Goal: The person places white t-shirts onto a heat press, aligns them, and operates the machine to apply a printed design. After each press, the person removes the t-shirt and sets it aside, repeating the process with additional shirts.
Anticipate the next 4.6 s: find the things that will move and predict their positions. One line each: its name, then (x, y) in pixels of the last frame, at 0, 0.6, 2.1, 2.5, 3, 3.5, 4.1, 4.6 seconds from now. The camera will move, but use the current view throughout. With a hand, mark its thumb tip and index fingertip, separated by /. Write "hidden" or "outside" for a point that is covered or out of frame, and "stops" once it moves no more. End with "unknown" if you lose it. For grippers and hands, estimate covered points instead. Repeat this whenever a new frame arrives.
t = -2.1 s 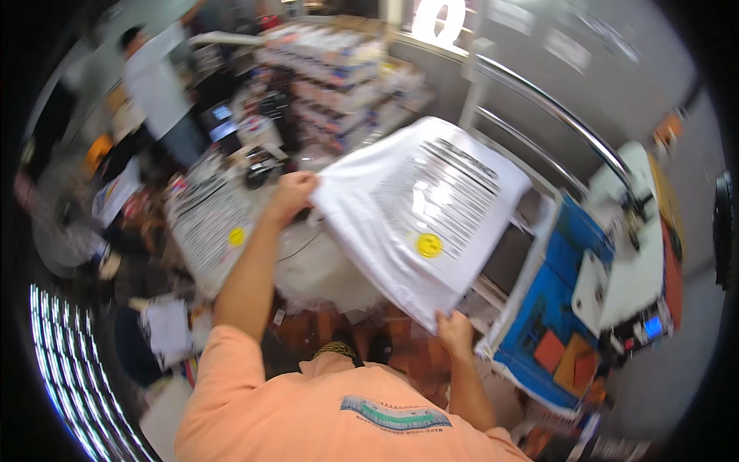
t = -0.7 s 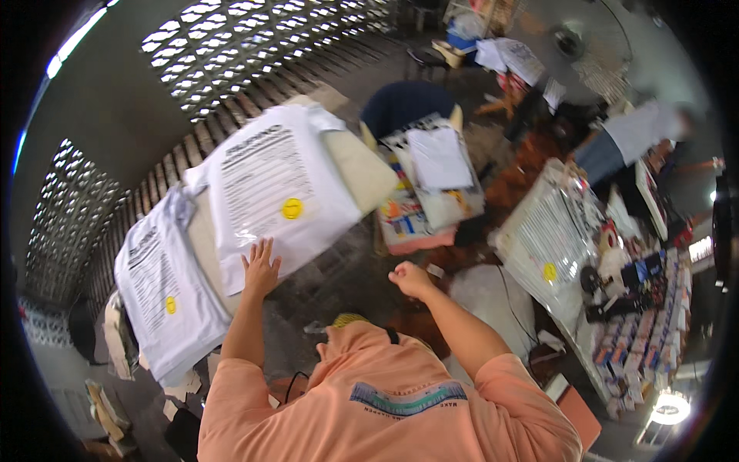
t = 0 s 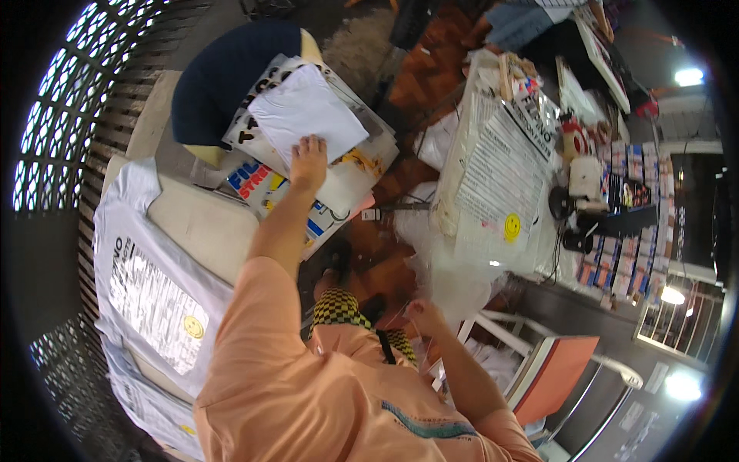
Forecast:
plain white t-shirt: (307, 114) (388, 303) (362, 434) (421, 450) (527, 434) (547, 405) (560, 397) (545, 385)
left hand: (322, 155)/(322, 138) (350, 355)/(377, 334) (366, 420)/(368, 417) (431, 448)/(431, 441) (533, 408)/(534, 403) (570, 328)/(574, 326) (594, 335)/(600, 330) (568, 308)/(562, 305)
right hand: (408, 308)/(413, 304) (419, 263)/(398, 256) (342, 422)/(342, 418) (394, 435)/(401, 430) (483, 439)/(484, 439) (468, 454)/(470, 454) (526, 435)/(519, 439) (489, 437)/(485, 431)

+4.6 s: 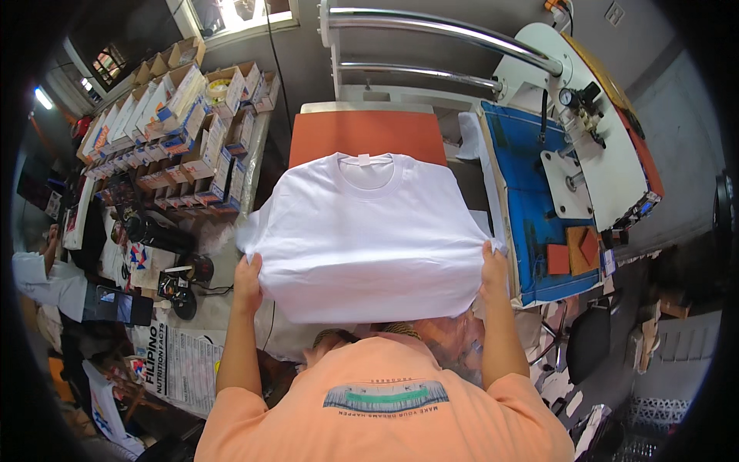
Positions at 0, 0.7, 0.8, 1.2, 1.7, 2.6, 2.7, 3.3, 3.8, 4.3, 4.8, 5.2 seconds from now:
plain white t-shirt: (367, 243) (379, 255) (379, 255) (379, 255) (366, 254) (371, 255) (370, 254) (363, 253) stops
small red rubber pad: (558, 259) (557, 258) (558, 256) (407, 246) (362, 142) hidden hidden hidden hidden hidden hidden hidden
left hand: (257, 254)/(263, 248) (264, 258)/(263, 256) (264, 251)/(263, 248) (375, 237)/(378, 222) (348, 137)/(351, 131) (355, 176)/(351, 170) (352, 186)/(351, 178) (153, 144)/(151, 138) (133, 136)/(134, 138) (143, 119)/(152, 109) (136, 102)/(135, 100) (126, 97)/(127, 95)
right hand: (486, 242)/(480, 242) (554, 259)/(572, 263) (554, 260)/(579, 264) (412, 253)/(415, 240) (384, 193)/(387, 187) (393, 178)/(392, 173) (390, 184)/(391, 175) (363, 204)/(374, 188) stops

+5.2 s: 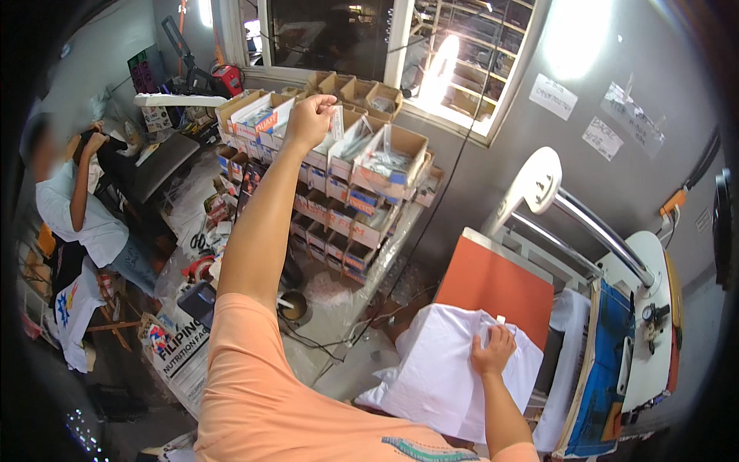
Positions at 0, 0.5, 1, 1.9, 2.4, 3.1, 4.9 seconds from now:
small neck label transfer: (336, 121) (316, 210) (312, 119) (481, 352) (490, 335) (492, 336) hidden
sliding heat press head with blue plate: (629, 360) (629, 360) (629, 360) (629, 360) (629, 360) (629, 360) (520, 350)
left hand: (335, 109)/(334, 107) (308, 188)/(305, 189) (308, 105)/(306, 107) (467, 348)/(471, 342) (474, 349)/(484, 334) (476, 348)/(483, 336) (356, 424)/(356, 422)
right hand: (478, 339)/(492, 330) (477, 337)/(490, 329) (474, 340)/(488, 330) (495, 356)/(492, 360) (488, 357)/(500, 345) (488, 356)/(500, 345) (519, 404)/(574, 382)

